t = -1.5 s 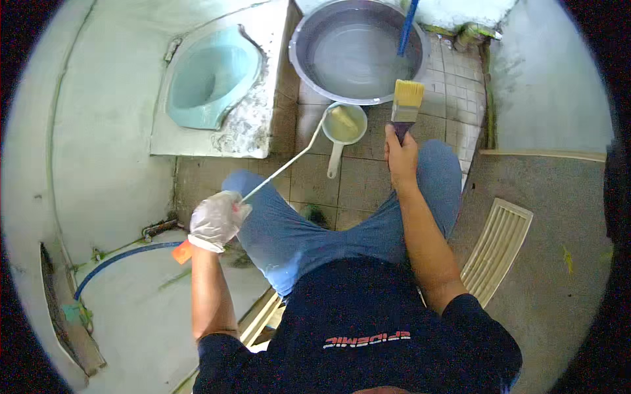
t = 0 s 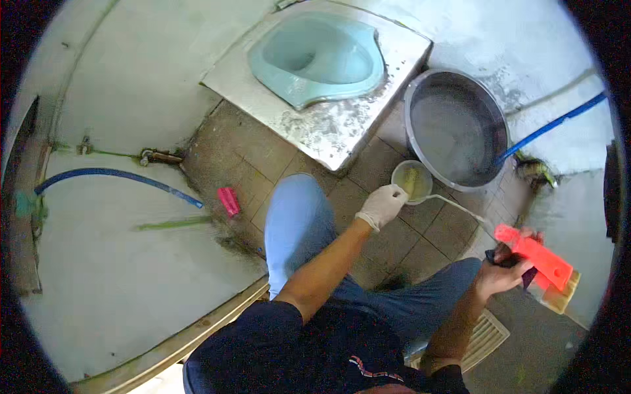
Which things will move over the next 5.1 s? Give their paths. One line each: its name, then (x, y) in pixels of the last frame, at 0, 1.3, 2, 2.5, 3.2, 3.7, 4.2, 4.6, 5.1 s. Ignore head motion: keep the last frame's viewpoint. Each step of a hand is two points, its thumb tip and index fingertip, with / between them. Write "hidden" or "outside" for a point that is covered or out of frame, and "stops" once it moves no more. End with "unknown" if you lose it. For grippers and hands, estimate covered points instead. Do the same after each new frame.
paintbrush with purple handle: (540, 283) (539, 275) (548, 277) (551, 266) (545, 276) (551, 272) (551, 271) (554, 276) (553, 277)
left hand: (406, 195)/(401, 197) (413, 180)/(405, 169) (411, 189)/(409, 176) (403, 193)/(402, 187) (417, 190)/(415, 178) (422, 187)/(420, 176) (421, 190)/(419, 182) (420, 190)/(418, 183) unknown
right hand: (531, 265)/(535, 234) (540, 248)/(535, 238) (553, 251)/(546, 242) (550, 236)/(545, 231) (543, 244)/(537, 241) (548, 242)/(542, 236) (546, 240)/(541, 234) (552, 244)/(545, 239) (549, 247)/(546, 241)

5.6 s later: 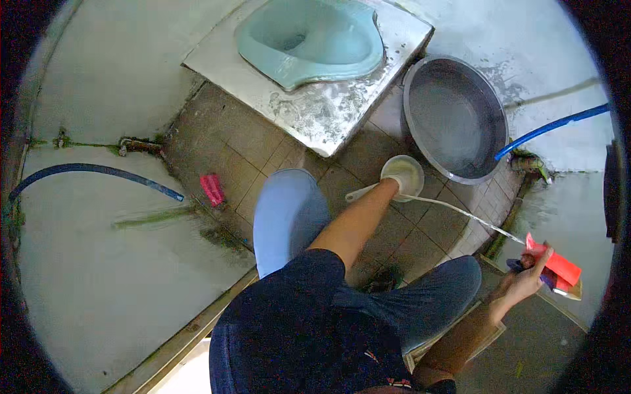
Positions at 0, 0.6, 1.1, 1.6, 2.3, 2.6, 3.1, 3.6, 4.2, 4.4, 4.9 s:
left hand: (413, 184)/(410, 175) (412, 185)/(410, 175) (414, 186)/(407, 183) (411, 187)/(407, 183) (408, 187)/(405, 184) (406, 187)/(403, 184) (400, 174)/(403, 177) (402, 179)/(399, 183) (402, 177)/(400, 174) stops
right hand: (551, 249)/(541, 245) (551, 250)/(544, 244) (550, 247)/(543, 243) (550, 245)/(543, 238) (552, 248)/(547, 242) (553, 249)/(546, 244) (558, 255)/(553, 247) (558, 253)/(555, 246) (554, 240)/(551, 236) stops

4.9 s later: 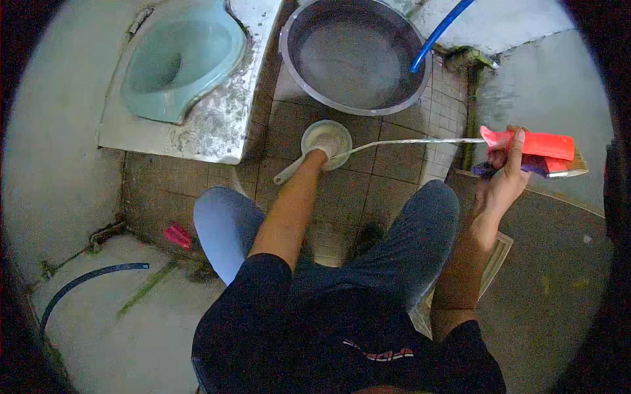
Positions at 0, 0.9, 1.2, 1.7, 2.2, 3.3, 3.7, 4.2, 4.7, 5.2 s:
long paint roller with orange handle: (434, 141) (440, 151) (434, 150) (424, 145) (424, 148) (440, 162) (457, 165) (461, 160) (467, 170) (474, 171)
paintbrush with purple handle: (540, 166) (540, 186) (534, 182) (529, 181) (536, 186) (555, 210) (566, 233) (566, 230) (566, 237) (575, 250)
pale plastic water dipper: (325, 146) (325, 146) (325, 146) (325, 146) (325, 146) (326, 149) (323, 154) (315, 151) (309, 151) (284, 140)
left hand: (339, 138)/(335, 133) (319, 126)/(327, 129) (322, 136)/(323, 143) (316, 145)/(312, 143) (312, 168)/(297, 156) (312, 166)/(303, 180) (308, 176)/(295, 193) (303, 174)/(297, 191) (301, 176)/(292, 190) (273, 170)/(269, 190)
right hand: (523, 131)/(514, 125) (520, 150)/(519, 144) (512, 146)/(511, 141) (502, 144)/(504, 137) (508, 148)/(512, 134) (546, 180)/(544, 155) (594, 218)/(589, 193) (597, 222)/(595, 201) (596, 229)/(589, 228) (604, 244)/(602, 219)

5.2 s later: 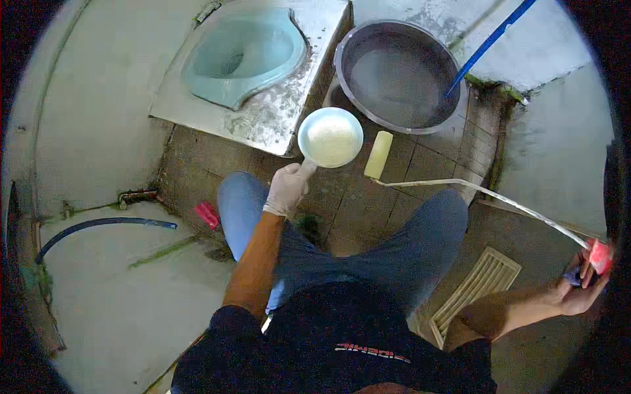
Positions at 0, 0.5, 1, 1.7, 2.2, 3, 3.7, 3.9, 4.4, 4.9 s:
long paint roller with orange handle: (490, 193) (491, 140) (451, 54) (402, 45) (406, 53) (448, 117) (482, 198) (488, 200) (480, 191) (470, 182)
paintbrush with purple handle: (576, 278) (581, 255) (581, 176) (559, 143) (557, 150) (577, 224) (558, 292) (557, 295) (559, 279) (561, 261)
pale plastic water dipper: (329, 139) (246, 73) (199, 47) (208, 46) (208, 48) (234, 10) (387, 73) (398, 82) (371, 93) (356, 169)
left hand: (315, 164)/(308, 180) (226, 102)/(234, 111) (191, 52)/(196, 60) (201, 50)/(196, 57) (203, 57)/(200, 59) (224, 36)/(221, 48) (385, 93)/(382, 92) (387, 90)/(380, 88) (350, 112)/(349, 127) (334, 180)/(326, 194)

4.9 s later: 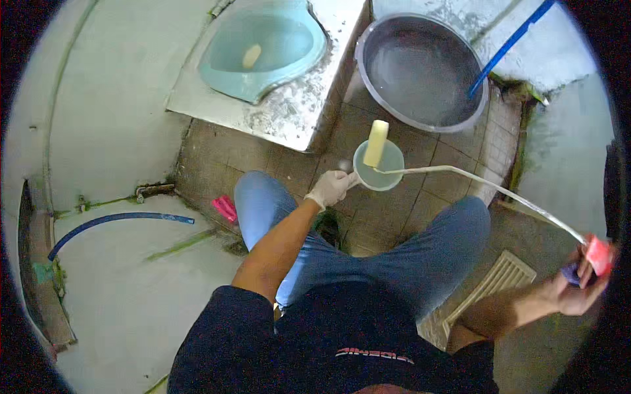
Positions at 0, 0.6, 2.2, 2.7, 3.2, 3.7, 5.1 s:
long paint roller with orange handle: (493, 185) (469, 185) (463, 184) (466, 176) stops
paintbrush with purple handle: (575, 274) (556, 236) (546, 228) (553, 212) (553, 208) (558, 209) (561, 201)
left hand: (355, 177)/(347, 191) (360, 177)/(353, 188) (387, 167)/(383, 161) (388, 169)/(383, 160) (379, 164)/(377, 155) (381, 160)/(378, 155) (383, 168)/(381, 161)

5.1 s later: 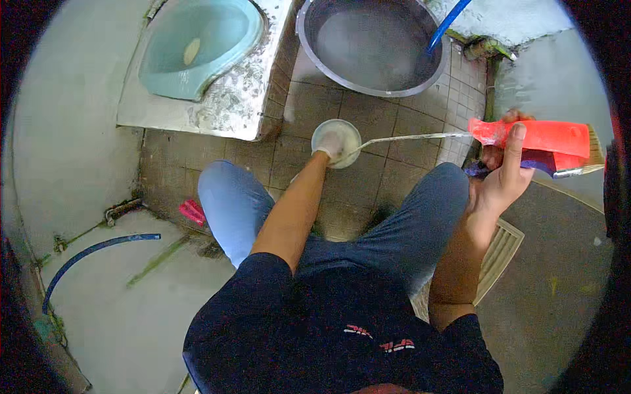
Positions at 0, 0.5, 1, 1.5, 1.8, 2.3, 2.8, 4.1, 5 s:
paintbrush with purple handle: (547, 163) (551, 165) (550, 162) (551, 162) (554, 169) (555, 160) (553, 150) stops
right hand: (520, 122)/(520, 114) (528, 125)/(527, 118) (525, 124)/(523, 119) (523, 123)/(520, 115) (532, 130)/(530, 121) (533, 122)/(527, 118) (527, 118)/(523, 108) (521, 112)/(516, 104) (526, 111)/(520, 103)

